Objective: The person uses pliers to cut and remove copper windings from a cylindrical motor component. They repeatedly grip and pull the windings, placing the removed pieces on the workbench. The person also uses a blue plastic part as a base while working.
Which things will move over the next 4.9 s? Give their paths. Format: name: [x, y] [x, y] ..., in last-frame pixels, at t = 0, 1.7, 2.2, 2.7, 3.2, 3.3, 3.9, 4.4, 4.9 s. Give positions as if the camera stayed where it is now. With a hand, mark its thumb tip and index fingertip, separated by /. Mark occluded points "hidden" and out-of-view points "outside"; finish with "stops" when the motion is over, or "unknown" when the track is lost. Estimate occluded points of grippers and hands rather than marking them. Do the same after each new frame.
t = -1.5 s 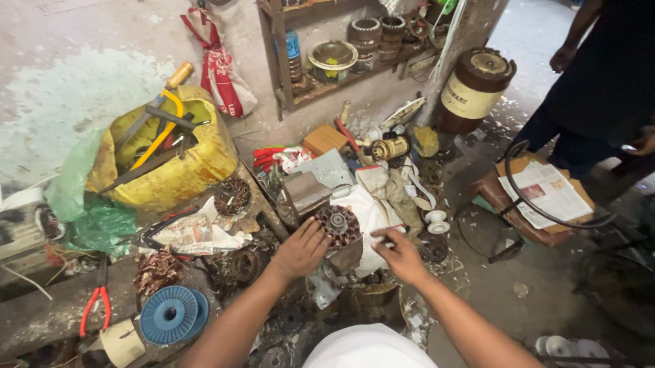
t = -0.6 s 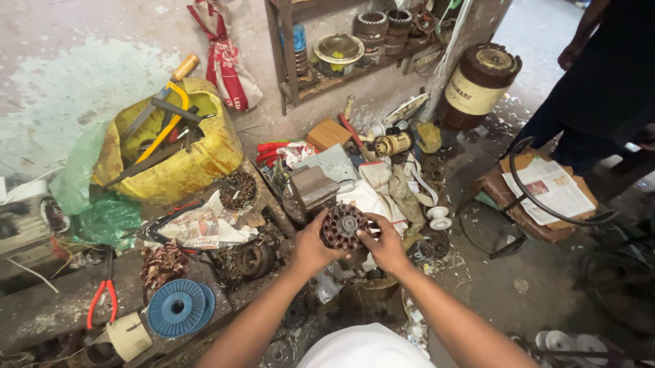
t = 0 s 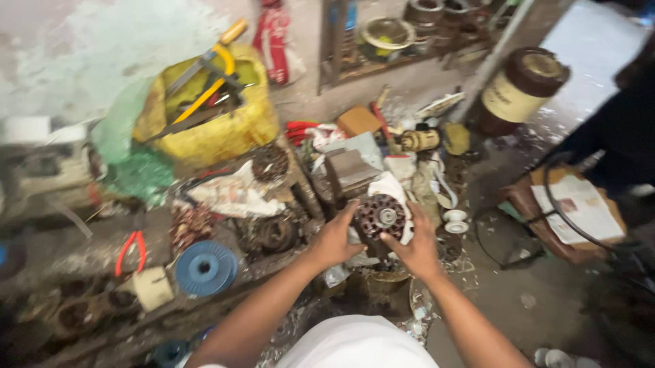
round motor stator with copper windings: [382, 217] [375, 213] [375, 213] [375, 213] [375, 213] [375, 213] [356, 212] [345, 211] [346, 209]
large snips with red and black handles: [189, 191] [188, 175] [180, 183] [155, 172] [276, 176] [333, 194] [421, 268] [388, 285] [387, 280]
left hand: [364, 248]/[354, 198] [186, 201]/[187, 196] [184, 192]/[190, 188] [149, 192]/[147, 175] [268, 246]/[265, 238] [324, 273]/[323, 261] [379, 262]/[380, 255] [336, 242]/[361, 186] [338, 241]/[363, 185]

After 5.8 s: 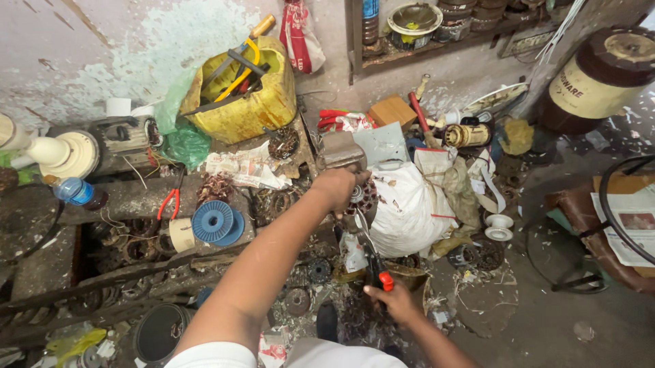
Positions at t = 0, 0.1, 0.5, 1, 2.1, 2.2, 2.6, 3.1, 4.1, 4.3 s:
large snips with red and black handles: [374, 258] [373, 257] [373, 255] [385, 257] [386, 262] [387, 250] [379, 256] [382, 248] [390, 259] [384, 259]
left hand: [335, 217]/[369, 171] [336, 218]/[369, 171] [334, 216]/[369, 170] [335, 208]/[373, 172] [339, 209]/[377, 176] [338, 210]/[377, 176] [337, 210]/[378, 178] [341, 209]/[382, 179] [339, 203]/[383, 179] [346, 194]/[386, 181]
right hand: [368, 289]/[375, 294] [366, 289]/[376, 294] [380, 297]/[383, 267] [411, 318]/[392, 271] [394, 294]/[392, 269] [389, 290]/[384, 280] [379, 289]/[389, 284] [387, 277]/[393, 272] [410, 308]/[381, 277] [395, 298]/[376, 265]

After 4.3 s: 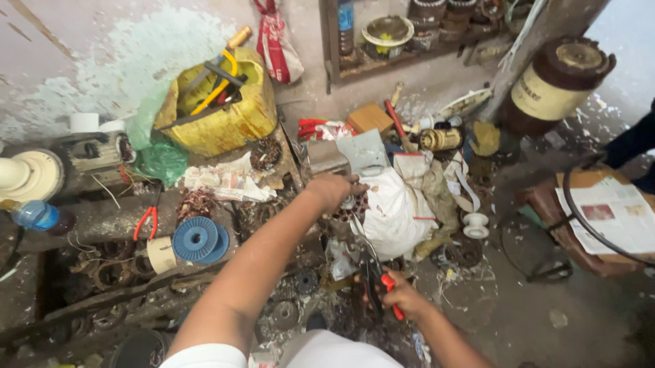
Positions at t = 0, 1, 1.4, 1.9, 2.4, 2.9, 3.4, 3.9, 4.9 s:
large snips with red and black handles: [374, 263] [373, 258] [425, 266] hidden hidden hidden [448, 330] [388, 270] [383, 256]
left hand: [332, 201]/[371, 186] [329, 201]/[375, 189] [336, 210]/[372, 191] [331, 201]/[373, 190] [328, 204]/[374, 190] [329, 203]/[374, 192] [328, 214]/[372, 191] [338, 226]/[363, 178] [341, 225]/[370, 181]
right hand: [387, 300]/[366, 270] [370, 287]/[374, 282] [419, 332]/[409, 306] unknown

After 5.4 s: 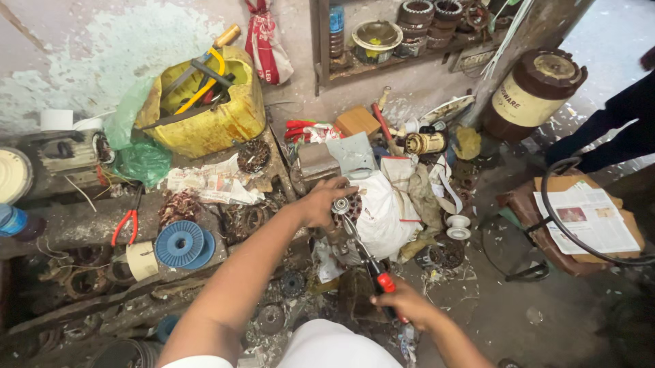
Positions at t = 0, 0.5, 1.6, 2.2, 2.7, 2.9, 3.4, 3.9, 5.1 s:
left hand: [326, 233]/[357, 187] [327, 236]/[357, 190] [329, 236]/[358, 193] [328, 236]/[361, 195] [331, 237]/[358, 193] [340, 234]/[354, 183] [333, 233]/[354, 186] [335, 235]/[359, 188] [339, 231]/[360, 188]
right hand: [373, 297]/[374, 292] [370, 297]/[377, 272] [392, 310]/[369, 283] [367, 298]/[361, 296] [374, 319]/[375, 290] [393, 332]/[383, 308] [398, 308]/[377, 283] [370, 294]/[369, 294] [390, 324]/[379, 290]

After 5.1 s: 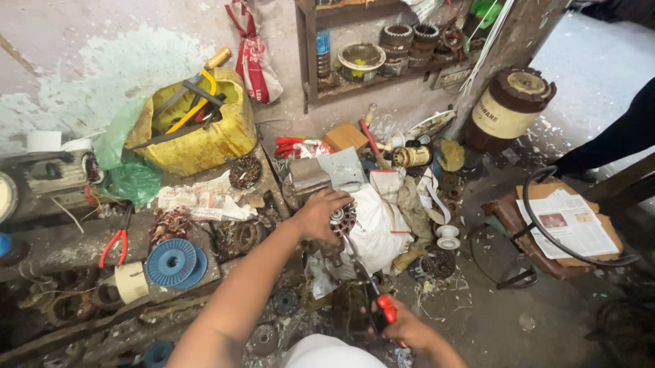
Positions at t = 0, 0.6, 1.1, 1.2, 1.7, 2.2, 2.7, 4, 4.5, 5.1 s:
large snips with red and black handles: [367, 282] [369, 274] [365, 276] [365, 276] [360, 274] [360, 269] [369, 270] [367, 276] [361, 275] [360, 269]
right hand: [387, 333]/[374, 299] [401, 323]/[379, 300] [371, 310]/[360, 295] [367, 306]/[357, 302] [361, 303]/[367, 294] [372, 318]/[371, 290] [397, 318]/[370, 285] [372, 307]/[369, 302] [369, 308]/[369, 304] [371, 310]/[372, 299]

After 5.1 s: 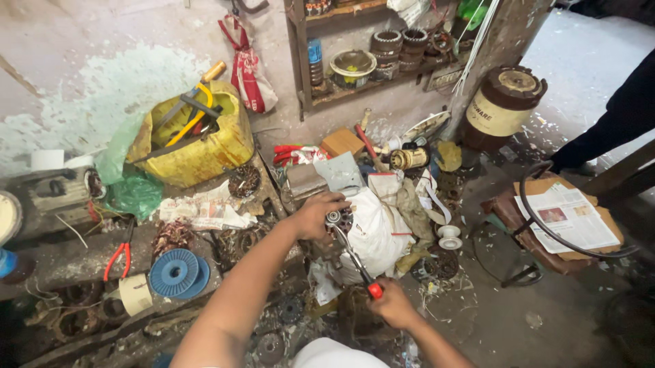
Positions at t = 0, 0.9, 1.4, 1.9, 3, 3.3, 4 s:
right hand: [371, 306]/[372, 295] [390, 313]/[371, 290] [367, 298]/[358, 299] [364, 302]/[371, 296] [388, 312]/[367, 282] [374, 299]/[367, 303] [383, 287]/[383, 291]

